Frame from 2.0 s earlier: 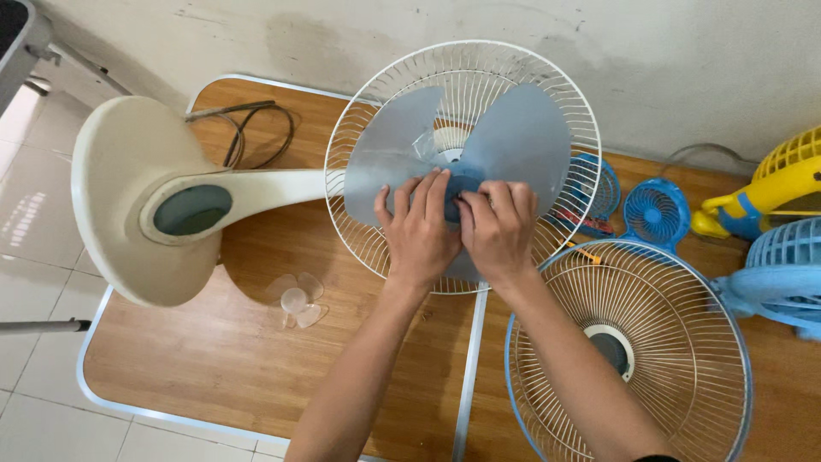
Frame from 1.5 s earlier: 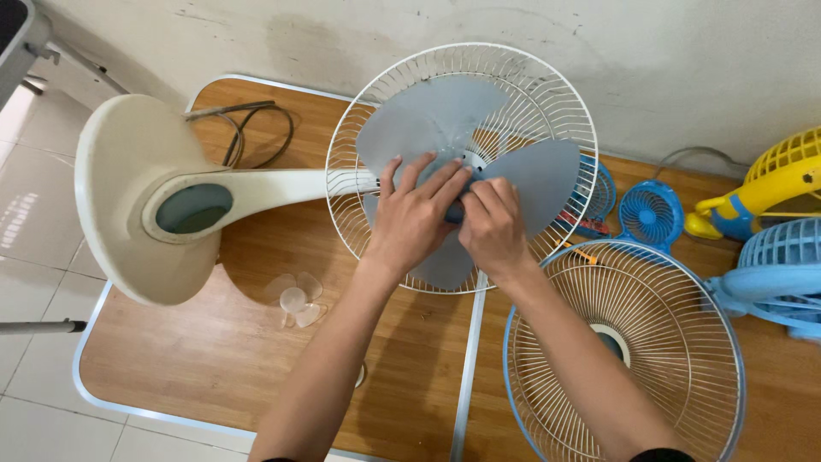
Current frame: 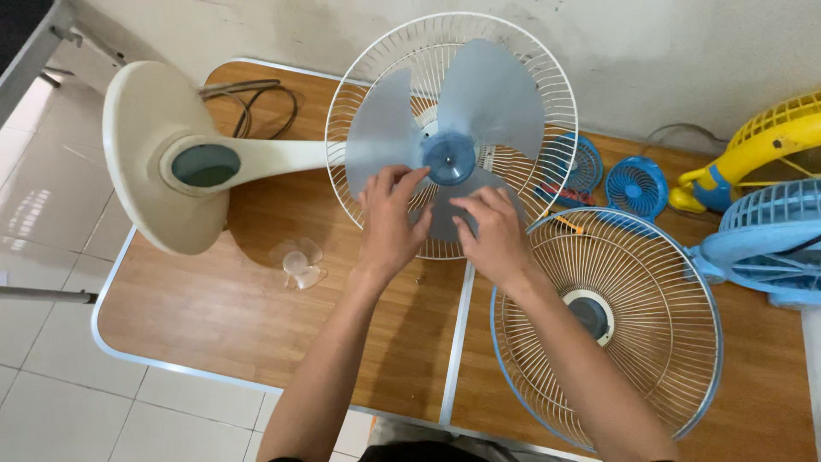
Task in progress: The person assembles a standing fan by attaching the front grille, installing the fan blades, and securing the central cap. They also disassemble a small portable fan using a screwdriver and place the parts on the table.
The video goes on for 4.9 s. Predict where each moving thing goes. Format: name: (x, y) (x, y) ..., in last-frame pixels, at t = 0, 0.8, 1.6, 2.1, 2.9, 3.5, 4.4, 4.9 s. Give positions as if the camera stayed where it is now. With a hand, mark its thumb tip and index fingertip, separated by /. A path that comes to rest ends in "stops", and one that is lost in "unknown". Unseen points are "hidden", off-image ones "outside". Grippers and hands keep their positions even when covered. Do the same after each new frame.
translucent blue three-blade fan propeller: (449, 158) (449, 158) (449, 158) (449, 158) (460, 143) stops
round white blade cap: hidden (360, 322) (430, 219) (461, 164) (463, 147) stops
left hand: (427, 207)/(425, 169) (366, 332)/(368, 297) (441, 230)/(431, 198) (459, 191)/(452, 161) (460, 174)/(457, 145) (475, 172)/(457, 149) (476, 170)/(450, 160) (455, 178)/(472, 151)
right hand: (457, 219)/(452, 200) (388, 325)/(382, 297) (446, 210)/(441, 196) (481, 179)/(490, 157) (476, 175)/(479, 137) (479, 172)/(484, 144) (481, 170)/(482, 141) (480, 164)/(482, 143)

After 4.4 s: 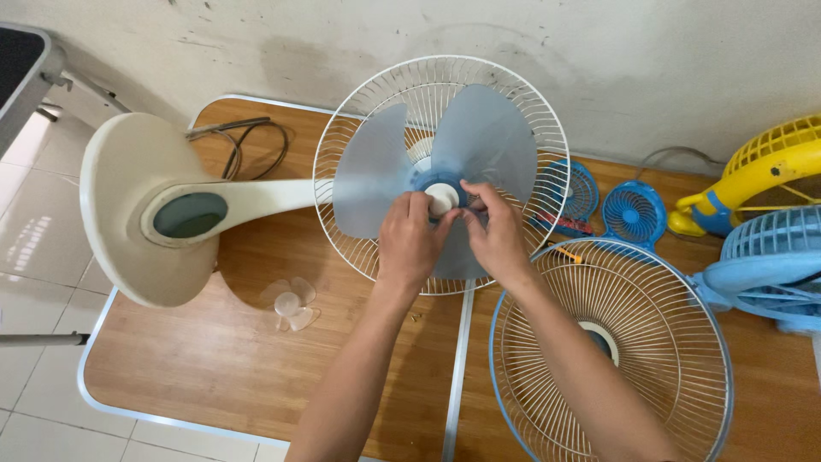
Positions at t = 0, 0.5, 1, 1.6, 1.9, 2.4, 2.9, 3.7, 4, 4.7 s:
left hand: (457, 213)/(429, 205) (436, 223)/(451, 197) (457, 220)/(432, 196) (463, 212)/(426, 206) (436, 220)/(451, 194) (464, 212)/(427, 204) (442, 216)/(437, 197) (432, 219)/(446, 195) (455, 212)/(428, 208) (437, 210)/(436, 194)

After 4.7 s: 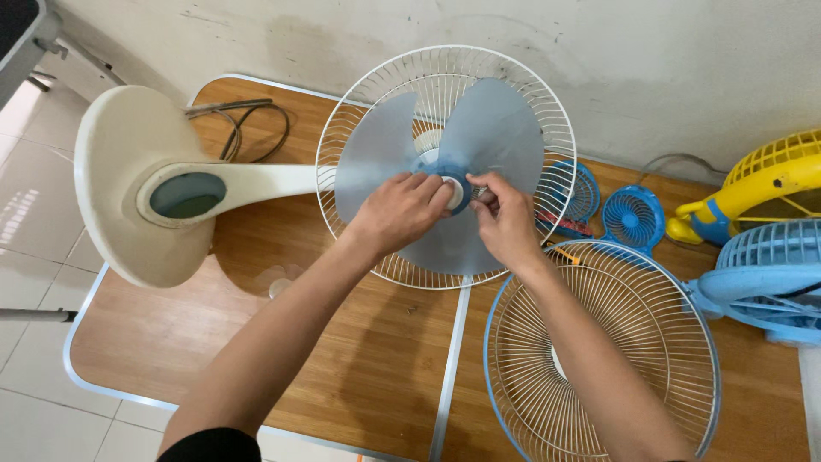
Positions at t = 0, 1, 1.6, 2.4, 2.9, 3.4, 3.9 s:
left hand: (441, 205)/(441, 189) (439, 205)/(446, 193) (464, 202)/(444, 189) (452, 203)/(438, 189) (460, 198)/(435, 199) (458, 187)/(432, 194) (451, 203)/(433, 212)

